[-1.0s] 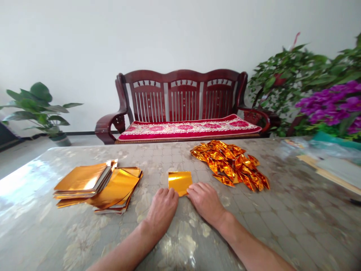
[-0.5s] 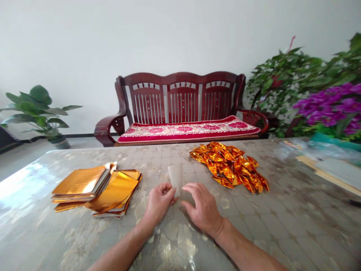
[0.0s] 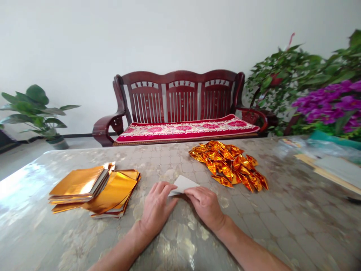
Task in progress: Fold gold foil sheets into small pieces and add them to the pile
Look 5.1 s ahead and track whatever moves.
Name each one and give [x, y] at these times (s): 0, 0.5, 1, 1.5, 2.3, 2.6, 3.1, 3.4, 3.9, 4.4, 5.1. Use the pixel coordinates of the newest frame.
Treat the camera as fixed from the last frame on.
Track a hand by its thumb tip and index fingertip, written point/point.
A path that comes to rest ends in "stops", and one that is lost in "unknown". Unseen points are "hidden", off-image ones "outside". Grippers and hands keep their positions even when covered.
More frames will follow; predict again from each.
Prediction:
gold foil sheet with white backing: [183, 186] [178, 188] [178, 190] [178, 190] [177, 189] [176, 189] [177, 190] [179, 188] [182, 190] [180, 190] [176, 191]
left hand: [174, 196]/[177, 188] [175, 197]/[173, 202] [173, 197]/[171, 202] [172, 195]/[171, 195] [176, 207]/[181, 200] [175, 210]/[180, 203] [163, 207]/[168, 200] [163, 199]/[169, 192] [177, 203]/[180, 200] [178, 206]/[180, 189] [171, 204]/[178, 189]
right hand: [188, 192]/[184, 193] [188, 196]/[187, 199] [187, 195]/[189, 198] [188, 192]/[188, 196] [188, 192]/[188, 191] [182, 193]/[183, 190] [191, 189]/[189, 188] [189, 194]/[187, 197] [183, 204]/[182, 207] [183, 202]/[177, 204] [187, 194]/[178, 190]

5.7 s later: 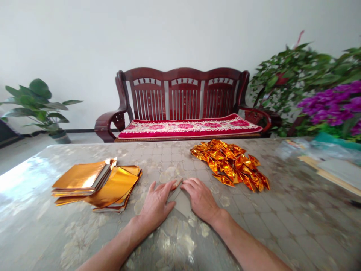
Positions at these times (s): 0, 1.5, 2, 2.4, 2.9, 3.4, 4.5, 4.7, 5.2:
left hand: [170, 200]/[177, 182] [174, 193]/[175, 195] [170, 190]/[167, 194] [169, 191]/[167, 193] [169, 189]/[165, 193] [168, 189]/[164, 193] [174, 197]/[180, 191] stops
right hand: [188, 191]/[180, 187] [189, 190]/[189, 191] [190, 185]/[189, 189] [189, 184]/[189, 189] [190, 184]/[189, 188] [190, 184]/[189, 188] [191, 184]/[188, 176] [191, 184]/[189, 177] [192, 185]/[191, 183]

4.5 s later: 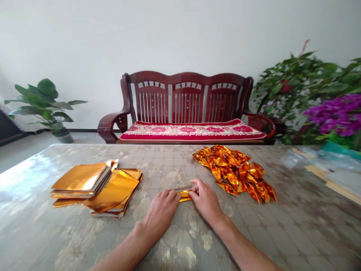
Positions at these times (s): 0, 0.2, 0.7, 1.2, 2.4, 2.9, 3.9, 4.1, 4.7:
gold foil sheet with white backing: [183, 194] [183, 194] [183, 194] [181, 195] [180, 195] [181, 196] [180, 201] [182, 201] [181, 197]
left hand: [175, 204]/[181, 198] [175, 205]/[181, 198] [175, 206]/[181, 198] [178, 212]/[185, 200] [177, 217]/[185, 199] [177, 217]/[186, 201] [175, 207]/[178, 195] [174, 207]/[179, 197] [176, 205]/[175, 212]
right hand: [193, 191]/[190, 183] [193, 191]/[191, 183] [194, 191]/[193, 190] [191, 191]/[188, 193] [191, 197]/[187, 194] [191, 198]/[186, 193] [192, 194]/[191, 199] [192, 194]/[191, 199] [192, 200]/[193, 205]

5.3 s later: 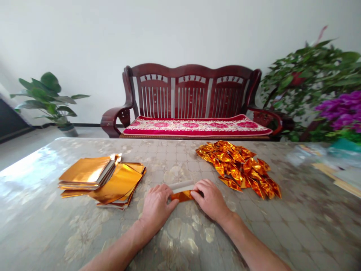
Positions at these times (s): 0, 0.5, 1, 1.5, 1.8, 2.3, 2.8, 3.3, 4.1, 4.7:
left hand: [176, 199]/[172, 201] [171, 196]/[172, 198] [173, 192]/[169, 199] [173, 190]/[170, 190] [172, 189]/[170, 190] [169, 190]/[168, 194] [168, 191]/[168, 195] [168, 193]/[169, 197] stops
right hand: [193, 190]/[195, 196] [191, 192]/[193, 196] [193, 190]/[195, 196] [193, 189]/[195, 195] [193, 189]/[195, 194] [192, 190]/[196, 194] [195, 187]/[196, 192] [195, 187]/[197, 191] [195, 185]/[196, 189] [195, 185]/[194, 188]

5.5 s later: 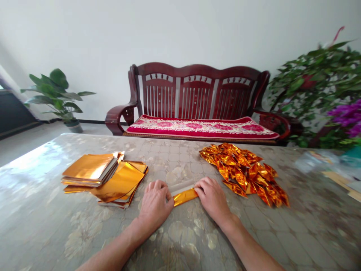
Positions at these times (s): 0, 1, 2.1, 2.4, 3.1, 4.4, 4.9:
left hand: [169, 197]/[169, 201] [176, 197]/[175, 196] [180, 205]/[188, 194] [180, 205]/[188, 194] [180, 206]/[187, 194] [169, 217]/[181, 206] [168, 213]/[182, 209]
right hand: [197, 187]/[196, 190] [197, 187]/[196, 190] [199, 186]/[198, 188] [198, 187]/[196, 189] [198, 187]/[194, 185] [193, 183]/[196, 174] [184, 207]/[185, 209]

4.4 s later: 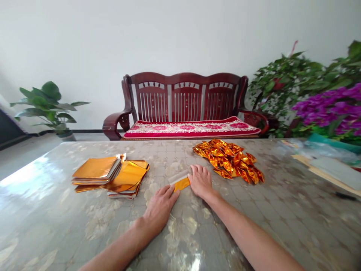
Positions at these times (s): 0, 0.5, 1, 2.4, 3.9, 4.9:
left hand: [172, 201]/[180, 191] [170, 196]/[181, 193] [169, 190]/[179, 187] [177, 190]/[181, 186] [170, 187]/[176, 187] [166, 187]/[175, 186]
right hand: [190, 174]/[191, 166] [183, 191]/[184, 193] [185, 186]/[185, 190] [183, 185]/[185, 189] [182, 182]/[183, 185] [181, 180]/[182, 182]

